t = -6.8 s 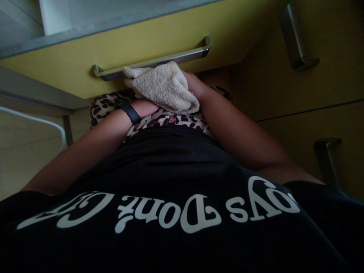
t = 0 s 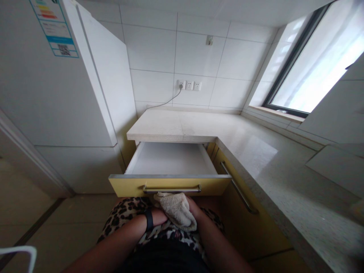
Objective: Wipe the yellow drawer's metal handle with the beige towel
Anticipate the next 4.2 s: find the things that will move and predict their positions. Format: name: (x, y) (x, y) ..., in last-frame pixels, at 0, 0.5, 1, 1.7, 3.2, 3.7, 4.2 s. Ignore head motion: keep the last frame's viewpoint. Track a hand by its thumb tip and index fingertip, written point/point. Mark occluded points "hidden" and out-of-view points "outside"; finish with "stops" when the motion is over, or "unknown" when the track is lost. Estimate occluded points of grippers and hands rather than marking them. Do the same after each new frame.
left hand: (176, 215)/(179, 208) (177, 213)/(179, 207) (176, 213)/(176, 211) (175, 214)/(176, 207) (173, 212)/(174, 206) (172, 213)/(174, 205) (172, 212)/(171, 210)

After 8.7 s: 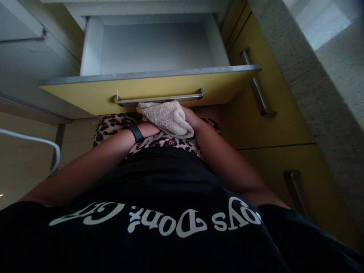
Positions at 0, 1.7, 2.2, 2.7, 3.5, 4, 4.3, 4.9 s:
left hand: (168, 123)/(168, 121) (168, 125)/(166, 129) stops

